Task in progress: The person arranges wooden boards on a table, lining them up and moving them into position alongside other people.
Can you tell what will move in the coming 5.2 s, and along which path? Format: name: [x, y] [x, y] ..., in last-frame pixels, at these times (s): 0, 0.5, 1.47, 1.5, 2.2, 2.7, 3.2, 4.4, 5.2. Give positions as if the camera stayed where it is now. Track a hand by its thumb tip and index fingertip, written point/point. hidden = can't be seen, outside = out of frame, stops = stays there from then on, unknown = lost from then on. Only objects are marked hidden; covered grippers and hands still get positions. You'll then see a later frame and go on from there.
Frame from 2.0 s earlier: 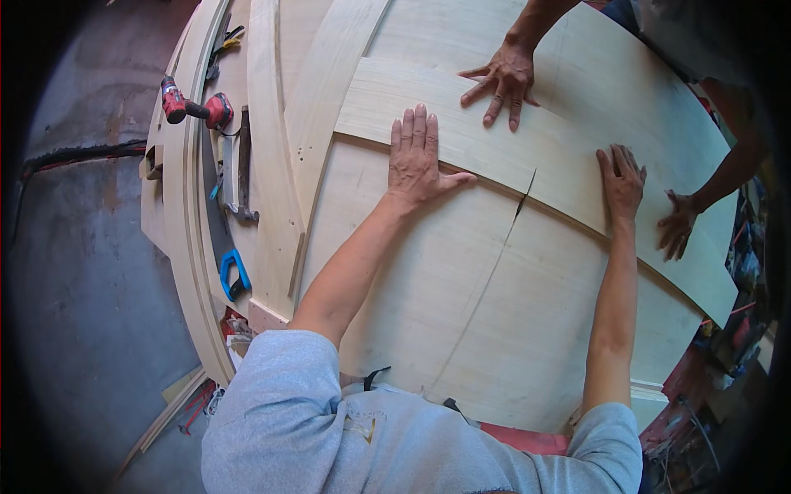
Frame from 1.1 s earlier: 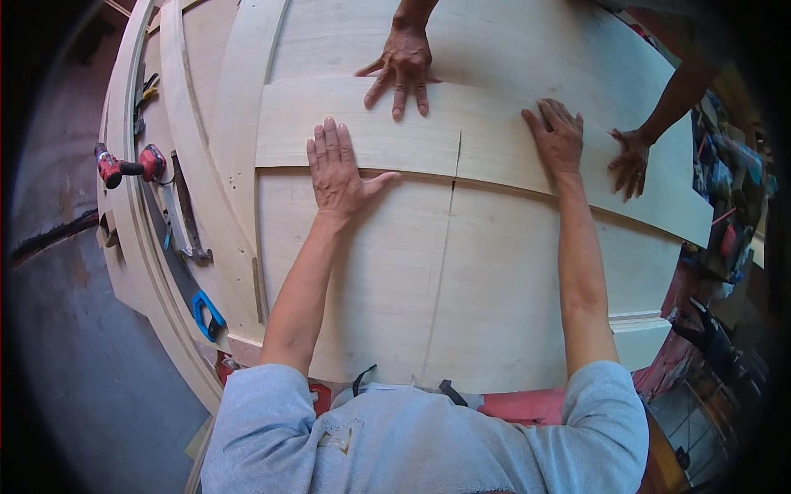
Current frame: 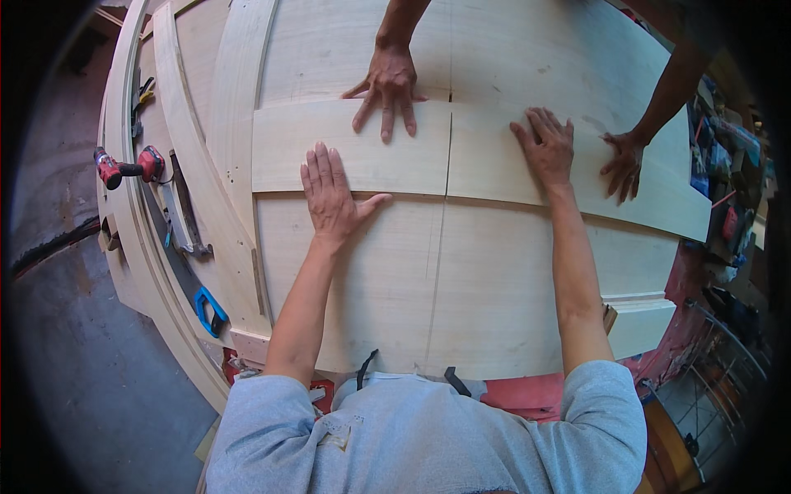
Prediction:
long plywood board: [562, 167] [594, 167] outside stops
short plywood panel: [352, 142] [350, 155] [401, 285] [406, 293] [699, 379] [701, 328] [637, 285] [396, 328] [297, 309]
stack of short plywood panels: [639, 325] [639, 325] [639, 325] [639, 325] [639, 325] [639, 325] [631, 308] [394, 296] [302, 293]
right hand: [514, 128]/[529, 114] [526, 125]/[538, 110] [482, 305]/[494, 294] [484, 309]/[494, 301] [685, 360]/[687, 365] [700, 316]/[695, 311] [667, 287]/[653, 281] [494, 262]/[503, 247] [413, 291]/[425, 278]

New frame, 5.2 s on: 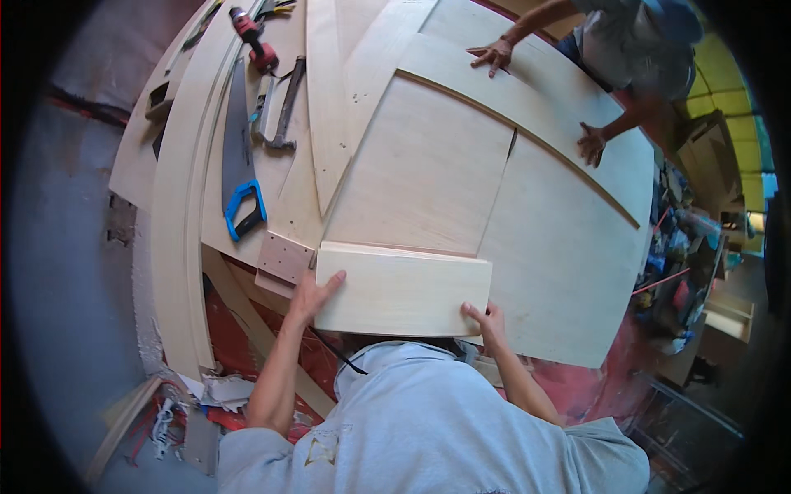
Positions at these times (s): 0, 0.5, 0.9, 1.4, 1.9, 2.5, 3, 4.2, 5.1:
long plywood board: [538, 111] [538, 111] [538, 111] [512, 141] [491, 142] [501, 163] [522, 189] [531, 125] [531, 125]
short plywood panel: [402, 294] [397, 301] [405, 330] stops
stack of short plywood panels: [402, 284] [388, 291] [394, 323] stops
short plywood panel: hidden hidden hidden hidden hidden hidden [442, 152] [418, 224] [415, 226]
left hand: [343, 275]/[335, 271] [340, 256]/[318, 250] [415, 156]/[410, 147] [461, 90]/[455, 72] [466, 98]/[460, 81] [458, 116]/[451, 96] [454, 130]/[448, 110] [386, 202]/[375, 178] [395, 206]/[399, 166]
right hand: [465, 307]/[467, 301] [452, 318]/[449, 315] [533, 260]/[525, 262] [562, 149]/[567, 144] [551, 146]/[560, 140] [545, 167]/[553, 159] [543, 178]/[553, 171] [487, 255]/[489, 262] [469, 259]/[481, 263]

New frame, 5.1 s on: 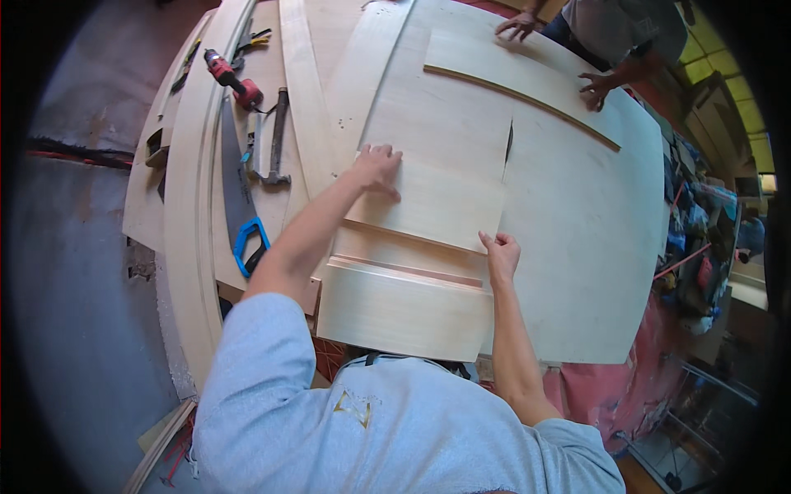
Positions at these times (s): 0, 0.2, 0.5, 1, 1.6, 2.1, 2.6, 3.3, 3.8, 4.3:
short plywood panel: [423, 205] [432, 206] [454, 243] [414, 323] [407, 323] [396, 324] [394, 317] [395, 316] [399, 312] [396, 309]
left hand: [401, 188]/[400, 149] [420, 176]/[397, 165] [456, 184]/[433, 170] [391, 294]/[386, 277] [349, 289]/[329, 272] [340, 295]/[322, 275] [334, 291]/[321, 274] [325, 266]/[311, 272] [322, 256]/[310, 262] [321, 253]/[312, 262]
right hand: [482, 233]/[495, 237] [491, 238]/[507, 238] [524, 275]/[542, 265] [480, 339]/[501, 327] [475, 341]/[490, 329] [473, 339]/[485, 329] [473, 331]/[485, 322] [474, 322]/[477, 319] [464, 317]/[466, 316] [472, 309]/[477, 300]

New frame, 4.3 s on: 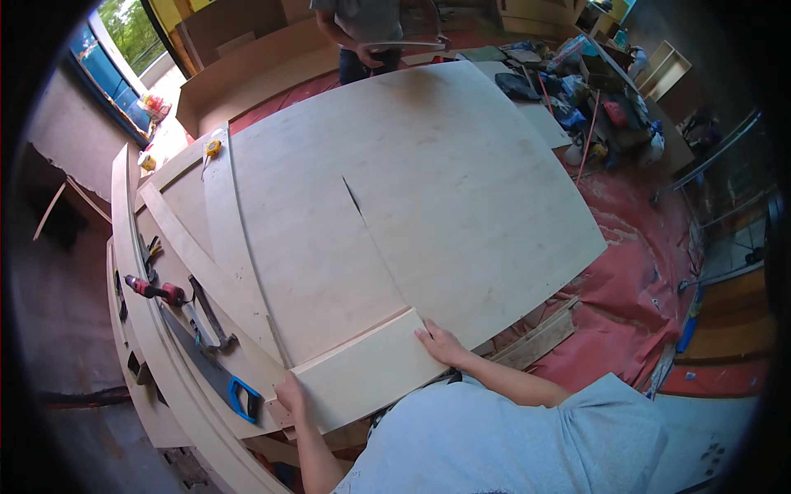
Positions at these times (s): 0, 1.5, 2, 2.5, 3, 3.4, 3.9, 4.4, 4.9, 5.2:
long plywood board: [402, 46] [402, 46] [402, 46] [402, 46] [402, 46] [402, 46] [402, 46] [348, 187] [349, 191] [351, 193]
stack of short plywood panels: [365, 370] [367, 365] [366, 366] [367, 365] [367, 367] [368, 366] [379, 362] stops
short plywood panel: [367, 374] [369, 372] [369, 372] [368, 371] [369, 371] [371, 370] [381, 362] stops
left hand: [289, 373]/[291, 384] [287, 370]/[291, 380] [289, 370]/[286, 381] [285, 369]/[284, 377] [284, 370]/[285, 377] [284, 366]/[284, 372] [304, 237]/[293, 228] [288, 209]/[273, 202] [291, 213]/[275, 205] [293, 218]/[277, 210]
right hand: [418, 331]/[423, 321] [416, 336]/[421, 324] [418, 334]/[422, 322] [416, 334]/[422, 319] [421, 332]/[421, 321] [462, 333]/[459, 337] [430, 215]/[429, 212] [363, 162]/[361, 158] [363, 166]/[364, 161] [366, 170]/[366, 165]

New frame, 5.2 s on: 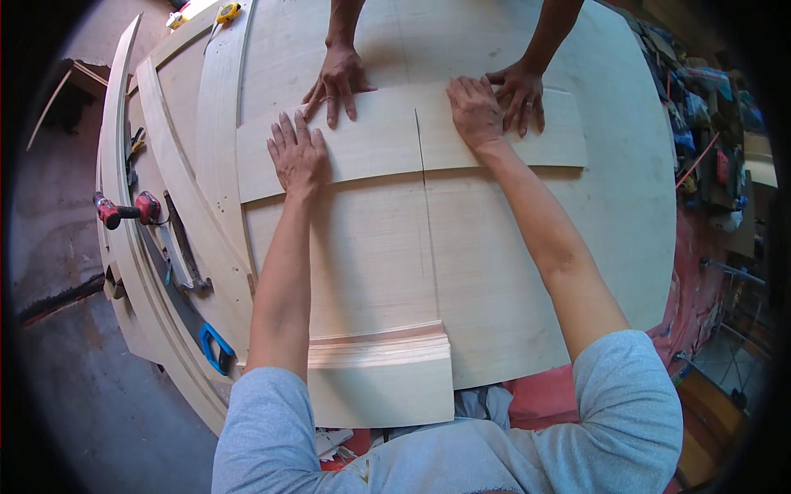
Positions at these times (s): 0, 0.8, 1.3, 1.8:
long plywood board: [418, 130] [493, 148] [530, 177] [545, 164]
short plywood panel: hidden [334, 160] [338, 201] [358, 245]
left hand: [316, 132]/[295, 113] [320, 151]/[298, 131] [325, 194]/[301, 171] [305, 254]/[278, 235]
right hand: [450, 92]/[454, 85] [456, 109]/[459, 100] [478, 142]/[480, 129] [467, 236]/[474, 241]

